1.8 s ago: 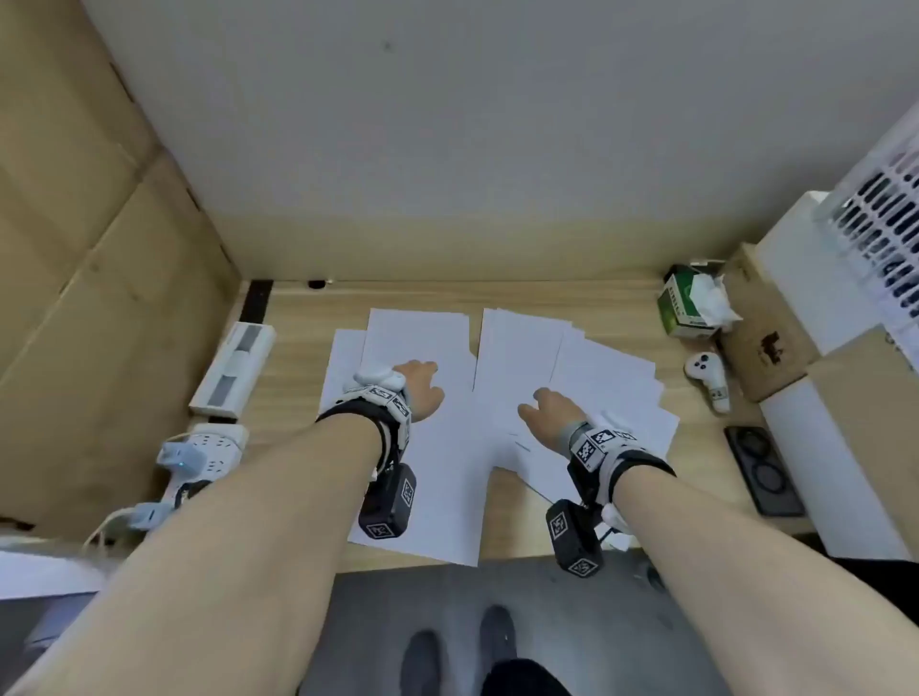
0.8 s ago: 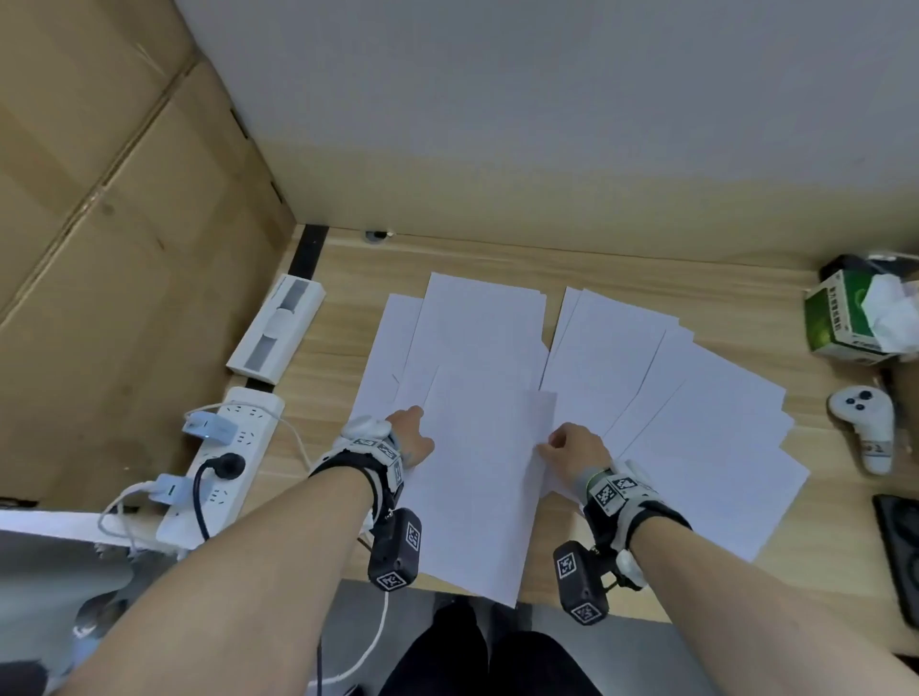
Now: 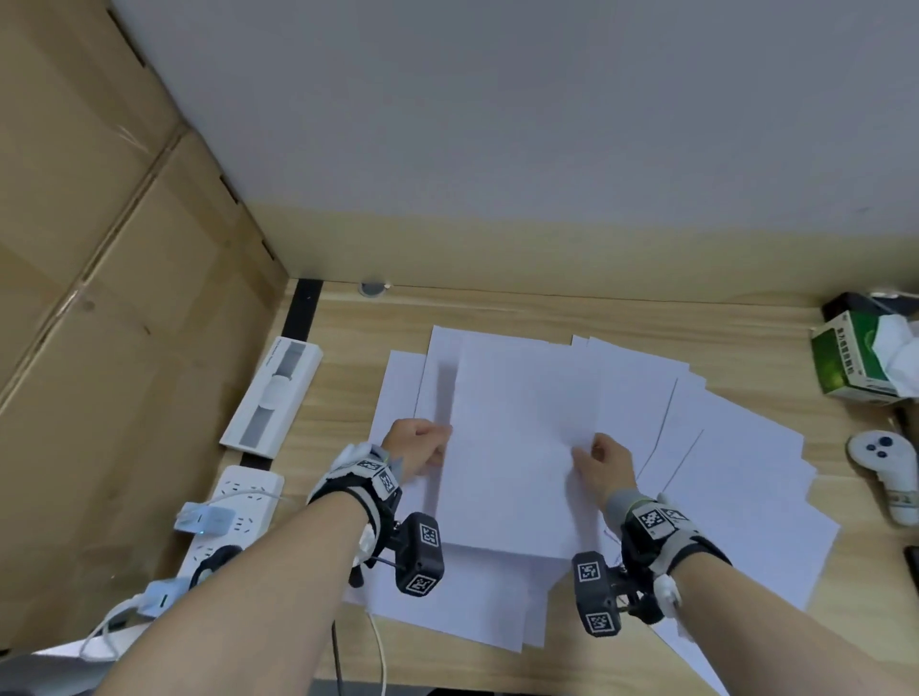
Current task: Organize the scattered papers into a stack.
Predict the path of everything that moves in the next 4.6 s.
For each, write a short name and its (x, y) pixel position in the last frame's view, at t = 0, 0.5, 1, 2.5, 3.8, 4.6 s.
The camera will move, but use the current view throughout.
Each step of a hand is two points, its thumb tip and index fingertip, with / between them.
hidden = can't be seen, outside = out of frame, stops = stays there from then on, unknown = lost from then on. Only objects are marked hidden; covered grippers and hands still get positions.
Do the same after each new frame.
stack of white paper: (520, 448) (551, 436) (528, 419) (484, 491) (581, 491) (518, 484)
white paper sheet: (754, 552) (754, 552) (754, 552) (754, 552) (722, 550) (655, 484)
left hand: (447, 431)/(444, 447) (438, 422)/(412, 393) (401, 402)/(393, 408) (446, 466)/(437, 465) (530, 450)/(536, 457) (463, 448)/(474, 453)
right hand: (580, 456)/(584, 462) (607, 450)/(609, 456) (581, 433)/(579, 438) (545, 486)/(542, 489) (803, 595)/(781, 598) (745, 518)/(725, 513)

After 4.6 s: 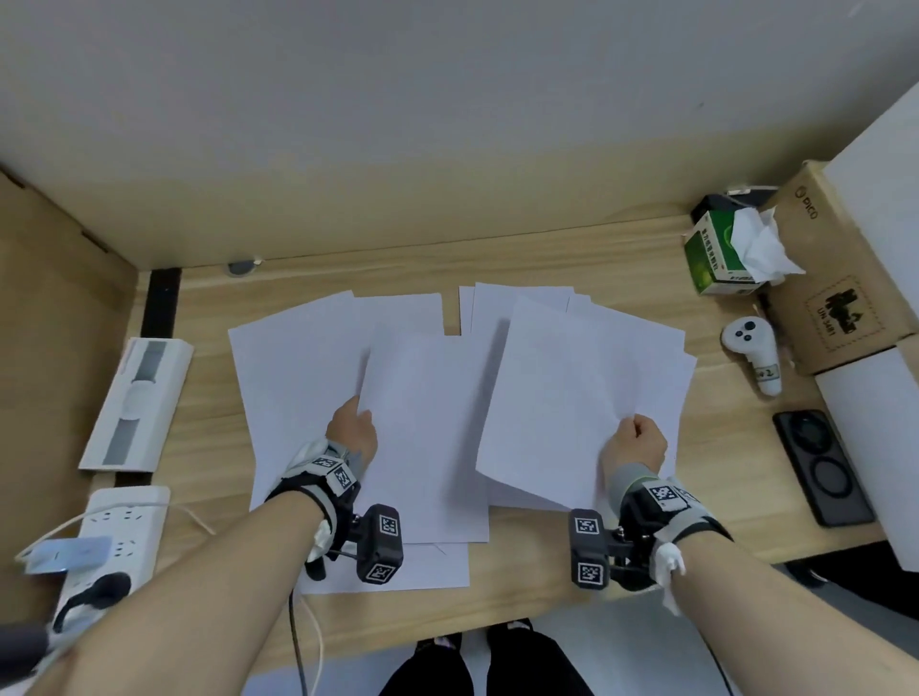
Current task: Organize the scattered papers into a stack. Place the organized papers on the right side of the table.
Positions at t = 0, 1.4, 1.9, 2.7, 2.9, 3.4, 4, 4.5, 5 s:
stack of white paper: (424, 438) (353, 321) (392, 339) (569, 394) (546, 402) (496, 455) (586, 318) (613, 294) (612, 294)
left hand: (362, 415)/(374, 418) (306, 339)/(299, 318) (342, 360)/(340, 347) (521, 380)/(521, 390) (493, 389)/(494, 391) (444, 433)/(430, 432) (526, 317)/(532, 325) (567, 288)/(571, 291) (529, 291)/(530, 296)
right hand: (634, 421)/(619, 421) (414, 330)/(415, 314) (439, 352)/(439, 341) (607, 374)/(628, 350) (577, 384)/(593, 358) (534, 435)/(541, 407) (647, 311)/(638, 298) (671, 296)/(658, 284) (658, 299)/(662, 282)

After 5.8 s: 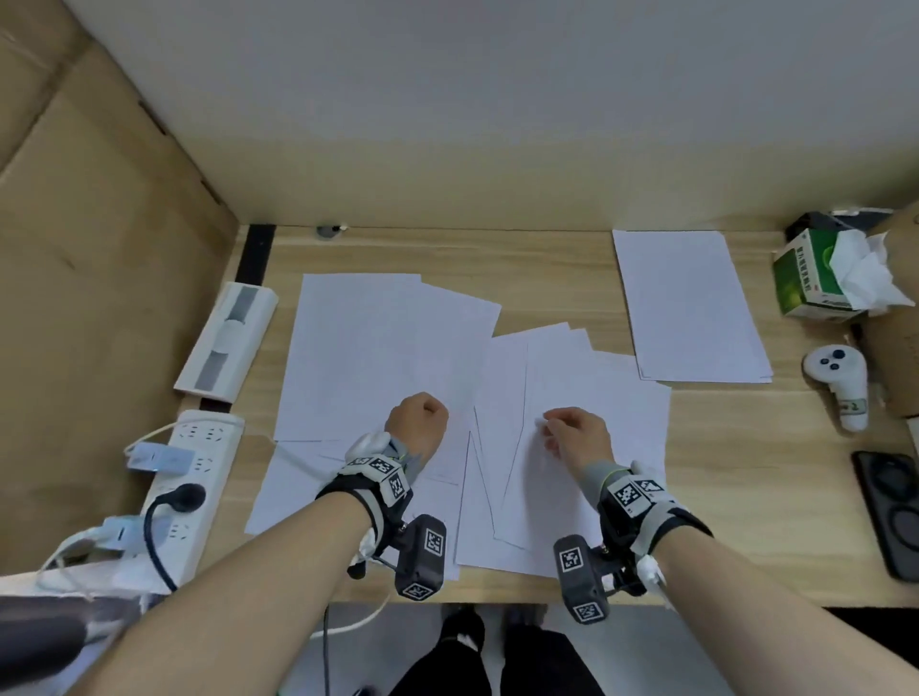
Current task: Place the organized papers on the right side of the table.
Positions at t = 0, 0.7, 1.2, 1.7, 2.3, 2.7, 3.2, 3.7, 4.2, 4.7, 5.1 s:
stack of white paper: (352, 359) (361, 357) (422, 343) (489, 372) (474, 385) (485, 395) (509, 392) (471, 388) (473, 402) (512, 389) (630, 340)
white paper sheet: (603, 452) (603, 452) (603, 452) (603, 452) (608, 456) (632, 427) hidden hidden hidden hidden hidden
left hand: (436, 411)/(444, 417) (300, 409)/(294, 386) (381, 355)/(367, 360) (440, 395)/(445, 392) (414, 408)/(412, 389) (471, 390)/(461, 370) (451, 385)/(444, 396) (417, 395)/(406, 386) (415, 391)/(410, 388) (460, 386)/(462, 380) (572, 332)/(575, 334)
right hand: (549, 424)/(543, 421) (395, 388)/(417, 394) (471, 390)/(496, 398) (625, 448)/(670, 454) (671, 455)/(662, 472) (699, 412)/(691, 427) (575, 384)/(590, 395) (523, 373)/(539, 383) (523, 390)/(541, 396) (567, 400)/(572, 403) (700, 352)/(690, 354)

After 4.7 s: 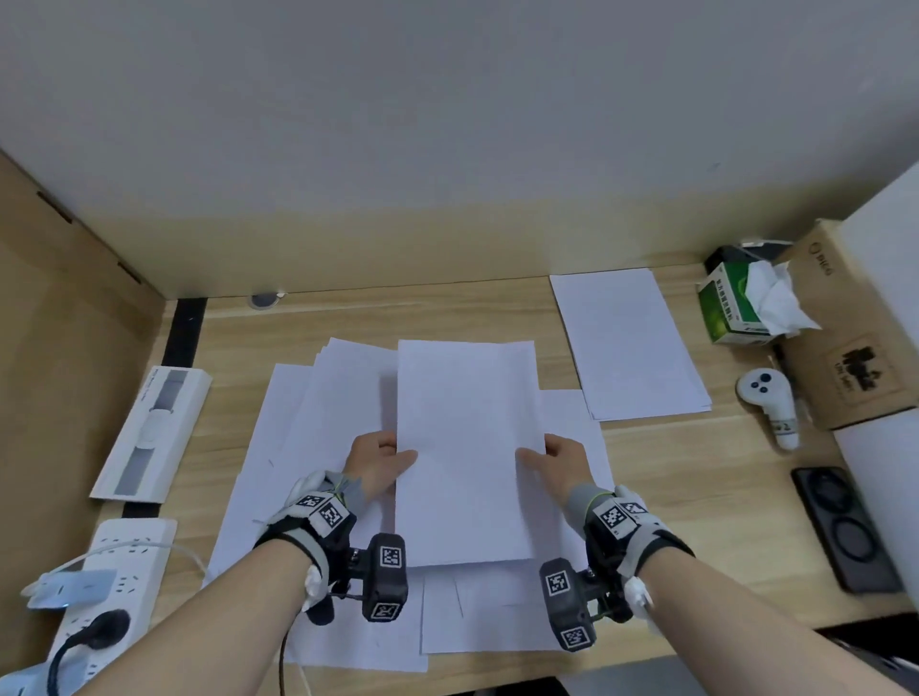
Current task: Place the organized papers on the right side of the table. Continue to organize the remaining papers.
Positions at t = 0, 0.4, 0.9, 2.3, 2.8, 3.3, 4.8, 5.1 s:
stack of white paper: (468, 451) (578, 388) (630, 340) (637, 334) (639, 348) stops
stack of white paper: hidden hidden hidden hidden hidden hidden (392, 494) (420, 495)
white paper sheet: hidden hidden hidden hidden hidden (546, 488) (516, 489) (523, 489)
left hand: (414, 455)/(416, 448) (522, 386)/(524, 387) (587, 336)/(571, 331) (581, 343)/(587, 342) (551, 344)/(559, 338) (458, 433)/(468, 433) (335, 500)/(336, 492) (354, 491)/(330, 449)
right hand: (524, 455)/(529, 458) (645, 392)/(636, 396) (683, 342)/(678, 336) (683, 329)/(673, 316) (675, 339)/(681, 319) (614, 444)/(613, 431) (553, 495)/(566, 496) (580, 495)/(595, 506)

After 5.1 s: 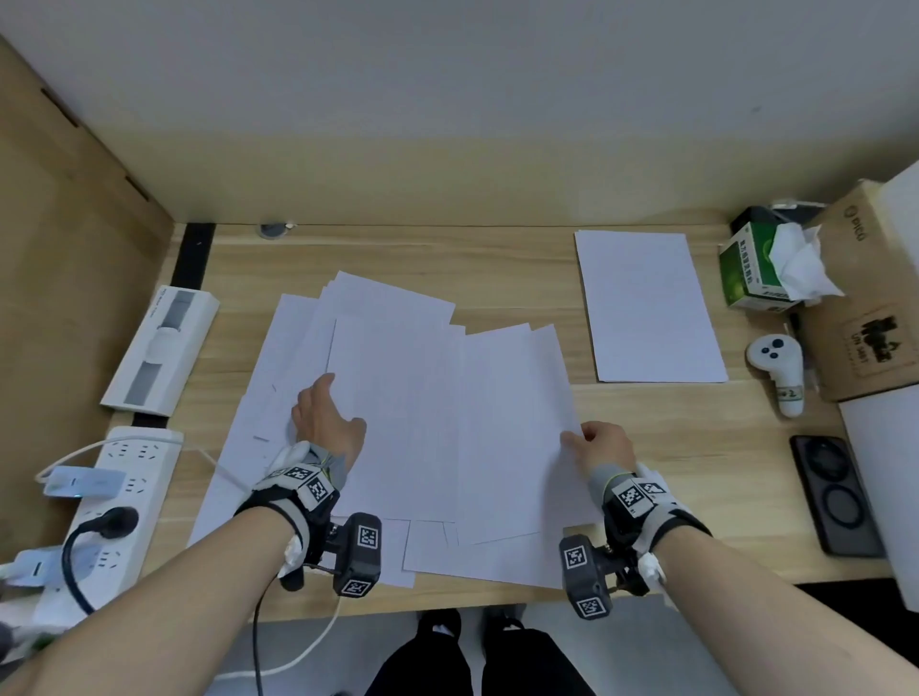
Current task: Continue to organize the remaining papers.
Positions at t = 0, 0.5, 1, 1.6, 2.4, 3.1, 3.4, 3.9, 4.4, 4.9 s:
stack of white paper: (395, 419) (395, 419) (516, 381) (407, 417) (357, 370) (367, 377) (369, 380) (394, 389) (416, 278) (438, 313)
white paper sheet: (517, 433) (561, 415) hidden hidden hidden hidden hidden hidden hidden hidden
left hand: (352, 421)/(331, 379) (356, 414)/(358, 388) (460, 408)/(453, 411) (355, 425)/(331, 406) (293, 365)/(294, 357) (298, 369)/(297, 357) (302, 375)/(299, 360) (348, 399)/(349, 406) (355, 328)/(358, 305) (382, 334)/(386, 318)
right hand: (573, 442)/(586, 452) (636, 427)/(631, 441) (578, 398)/(578, 408) (465, 421)/(488, 411) (412, 375)/(425, 367) (420, 384)/(439, 369) (425, 387)/(434, 388) (444, 387)/(455, 383) (467, 305)/(471, 286) (489, 318)/(485, 295)

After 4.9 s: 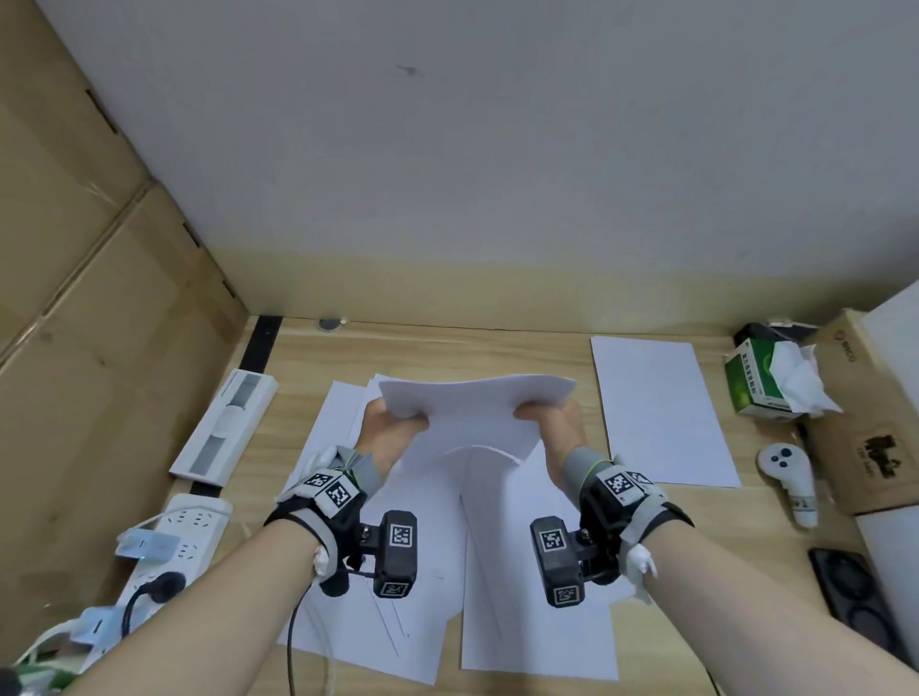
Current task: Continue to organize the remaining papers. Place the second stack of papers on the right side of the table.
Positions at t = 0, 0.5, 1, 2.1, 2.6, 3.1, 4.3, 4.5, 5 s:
stack of white paper: (474, 413) (480, 410) (550, 421) (657, 401) stops
white paper sheets: hidden hidden hidden (538, 528) (538, 528) (538, 528) (539, 480) (549, 464) (566, 463)
white paper sheet: hidden hidden hidden hidden hidden hidden (467, 512) (474, 494) (478, 476)
left hand: (424, 427)/(429, 414) (419, 429)/(430, 419) (515, 414)/(511, 409) (618, 399)/(615, 391) (564, 400)/(563, 394) (463, 469)/(475, 477) (425, 499)/(428, 489) (465, 486)/(467, 504) (454, 496)/(460, 491)
right hand: (517, 420)/(514, 399) (525, 423)/(527, 412) (614, 423)/(606, 408) (698, 400)/(707, 386) (658, 410)/(655, 393) (585, 498)/(592, 494) (607, 498)/(597, 501) (615, 496)/(607, 504) (630, 494)/(620, 498)

